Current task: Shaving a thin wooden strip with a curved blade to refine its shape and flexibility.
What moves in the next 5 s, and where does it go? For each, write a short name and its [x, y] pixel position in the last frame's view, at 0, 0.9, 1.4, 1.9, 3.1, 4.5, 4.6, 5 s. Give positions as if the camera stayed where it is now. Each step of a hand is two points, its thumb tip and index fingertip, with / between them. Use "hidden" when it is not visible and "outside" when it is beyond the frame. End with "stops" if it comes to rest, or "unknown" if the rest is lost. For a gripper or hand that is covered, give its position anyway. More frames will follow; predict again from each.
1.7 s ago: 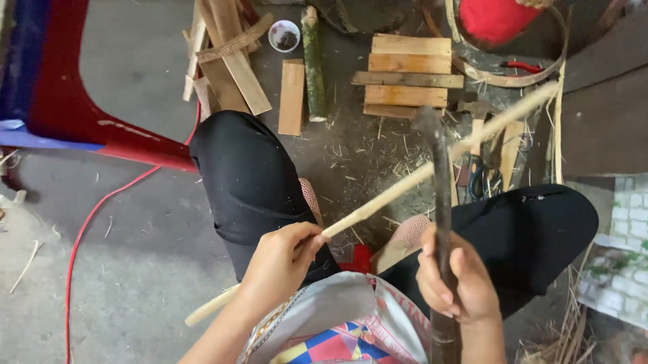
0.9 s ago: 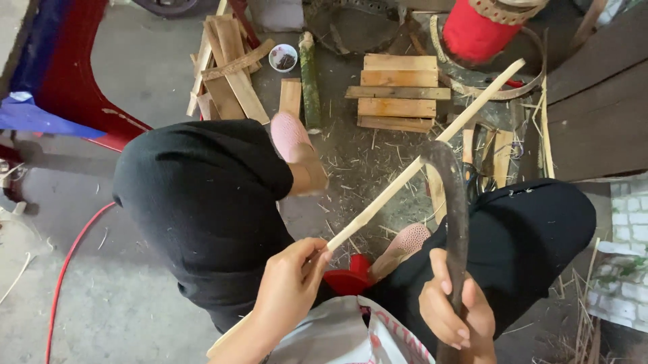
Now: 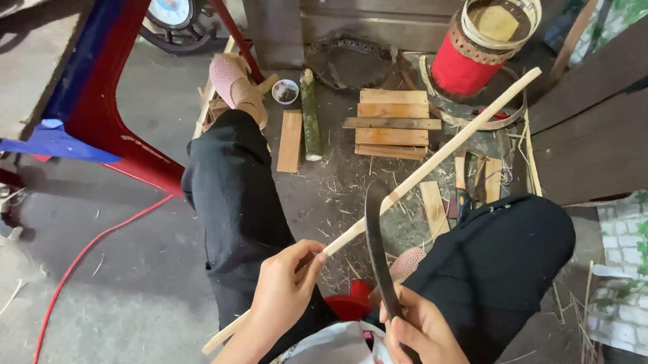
thin pale wooden strip: [369, 219] [378, 227] [376, 208] [387, 220] [376, 222] [366, 212] [367, 213] [340, 219]
curved dark sickle knife: [380, 268] [367, 266] [366, 241] [372, 225] [334, 231] [333, 229] [328, 237] [448, 201]
left hand: [324, 257]/[325, 259] [329, 269]/[330, 271] [329, 245]/[330, 249] [327, 240]/[320, 247] [338, 232]/[339, 240] [326, 227]/[315, 237] [323, 229]/[315, 241] [305, 239]/[309, 241]
right hand: [391, 315]/[382, 319] [368, 303]/[384, 244] [373, 273]/[378, 228] [381, 247]/[375, 217] [352, 257]/[346, 230] [348, 258]/[346, 233] [346, 269]/[340, 252] [442, 218]/[443, 193]

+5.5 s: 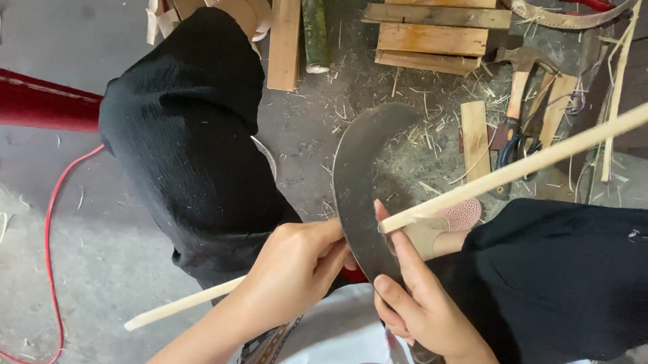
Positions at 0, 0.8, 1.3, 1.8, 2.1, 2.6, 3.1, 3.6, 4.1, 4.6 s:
thin pale wooden strip: [398, 220] [420, 243] [408, 216] [433, 242] [431, 255] [388, 224] [421, 219] [421, 234] [368, 197] [390, 203]
curved dark sickle knife: [360, 222] [342, 246] [407, 230] [383, 228] [373, 237] [424, 225] [386, 230] [385, 229] [571, 286] [461, 247]
left hand: [346, 242]/[352, 261] [350, 274]/[328, 298] [348, 250]/[362, 250] [375, 255]/[373, 267] [374, 267]/[367, 281] [338, 254]/[345, 251] [374, 249]/[372, 267] [376, 261]/[374, 264] [333, 235]/[337, 240] [353, 223]/[338, 234]
right hand: [375, 276]/[379, 208] [369, 305]/[367, 239] [420, 300]/[426, 242] [393, 288]/[407, 219] [388, 299]/[393, 230] [430, 294]/[431, 228] [398, 294]/[434, 218] [396, 291]/[409, 225] [568, 352]/[596, 233] [473, 349]/[450, 232]

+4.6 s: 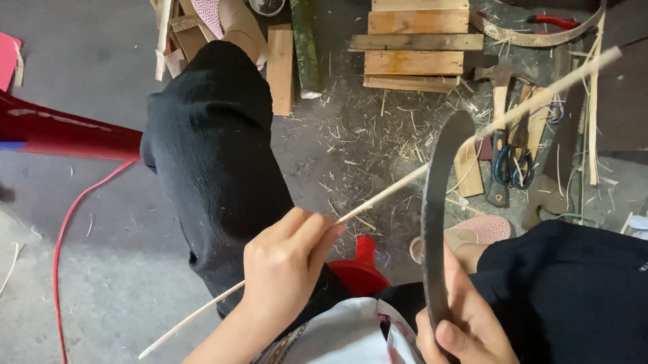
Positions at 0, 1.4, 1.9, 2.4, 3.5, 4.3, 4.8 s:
thin pale wooden strip: [370, 203] [398, 233] [375, 243] [372, 211] [398, 219] [412, 233] [398, 266]
curved dark sickle knife: [433, 238] [347, 237] [414, 224] [440, 224] [434, 216] [360, 236] [317, 258]
left hand: [337, 223]/[324, 235] [333, 257]/[335, 276] [338, 264]/[335, 277] [331, 240]/[329, 248] [370, 227]/[376, 208] [352, 255]/[363, 273] [332, 300]/[333, 315]
right hand: [442, 323]/[427, 228] [366, 296]/[375, 224] [412, 266]/[430, 208] [434, 286]/[444, 210] [439, 256]/[447, 202] [384, 293]/[384, 225] [355, 327]/[354, 254]

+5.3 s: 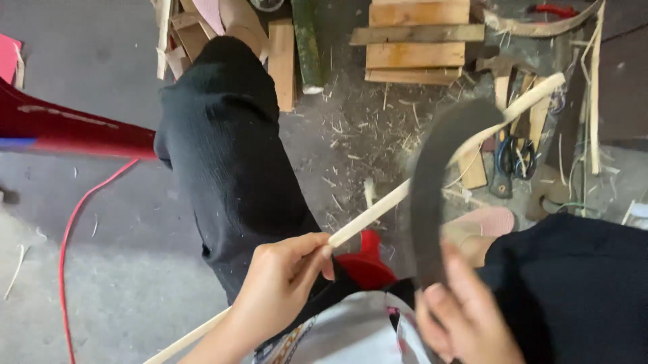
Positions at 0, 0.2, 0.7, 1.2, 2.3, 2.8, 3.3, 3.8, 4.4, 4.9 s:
thin pale wooden strip: [359, 223] [385, 217] [409, 216] [414, 237] [411, 211] [413, 226] [379, 206] [403, 215] [391, 263] [370, 216]
curved dark sickle knife: [426, 227] [364, 232] [361, 223] [344, 241] [371, 218] [346, 235] [423, 210] [367, 222] [354, 232] [370, 232]
left hand: [327, 249]/[335, 267] [348, 242]/[360, 256] [358, 239]/[363, 258] [345, 261]/[340, 280] [358, 238]/[360, 240] [343, 252]/[333, 271] [328, 241]/[340, 242] [363, 234]/[360, 246] [335, 294]/[344, 292] [343, 236]/[355, 236]
right hand: [435, 291]/[423, 233] [382, 290]/[381, 230] [383, 282]/[381, 220] [374, 300]/[366, 237] [392, 274]/[388, 225] [369, 288]/[360, 237] [429, 269]/[425, 214] [384, 272]/[385, 224] [381, 306]/[379, 247] [390, 295]/[390, 237]

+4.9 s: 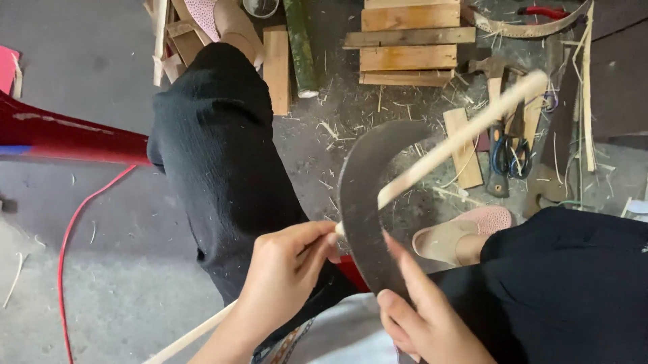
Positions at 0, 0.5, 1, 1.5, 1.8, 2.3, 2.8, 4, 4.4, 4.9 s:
thin pale wooden strip: [359, 216] [380, 222] [387, 222] [392, 229] [359, 254] [360, 231] [420, 254] [375, 143] [357, 143] [399, 199]
curved dark sickle knife: [362, 233] [355, 222] [356, 222] [338, 234] [402, 201] [562, 347] [539, 330] [408, 226] [520, 201] [365, 209]
left hand: [333, 236]/[345, 236] [348, 236]/[339, 255] [348, 248]/[349, 262] [338, 256]/[340, 276] [321, 276]/[333, 272] [323, 284]/[326, 261] [389, 297]/[395, 275] [354, 196]/[370, 189] [337, 188]/[353, 188] [363, 227]/[369, 246]
right hand: [382, 295]/[382, 237] [373, 272]/[373, 215] [374, 277]/[373, 222] [361, 292]/[359, 224] [416, 263]/[404, 226] outside/[508, 257] outside/[466, 307] [393, 238]/[405, 208] [518, 247]/[461, 196] [389, 267]/[393, 210]

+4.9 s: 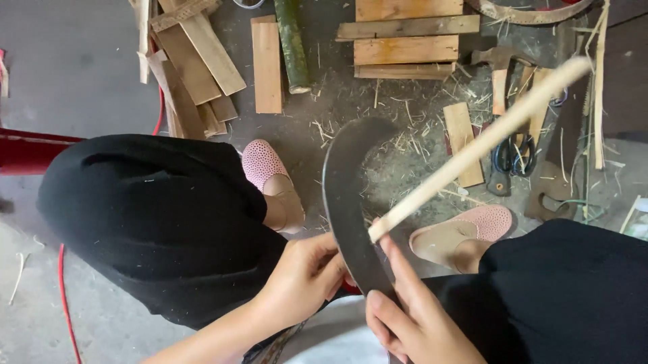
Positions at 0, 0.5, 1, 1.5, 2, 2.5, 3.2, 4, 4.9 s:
thin pale wooden strip: [385, 224] [371, 263] [358, 275] [313, 238] [357, 230] [362, 245] [346, 227] [358, 241] [330, 237]
curved dark sickle knife: [350, 233] [311, 250] [278, 270] [383, 221] [314, 241] [289, 252] [339, 243] [318, 243] [356, 245]
left hand: [347, 254]/[352, 276] [315, 283]/[297, 305] [293, 309]/[295, 321] [282, 267]/[295, 266] [312, 263]/[316, 283] [295, 281]/[290, 306] [308, 264]/[321, 266] [318, 258]/[309, 280] [301, 263]/[313, 262]
right hand: [373, 298]/[380, 233] [338, 323]/[339, 245] [315, 341]/[319, 261] [383, 293]/[376, 238] [333, 300]/[342, 228] [320, 316]/[320, 248] [357, 312]/[363, 241] [339, 301]/[343, 230] [372, 319]/[379, 249]

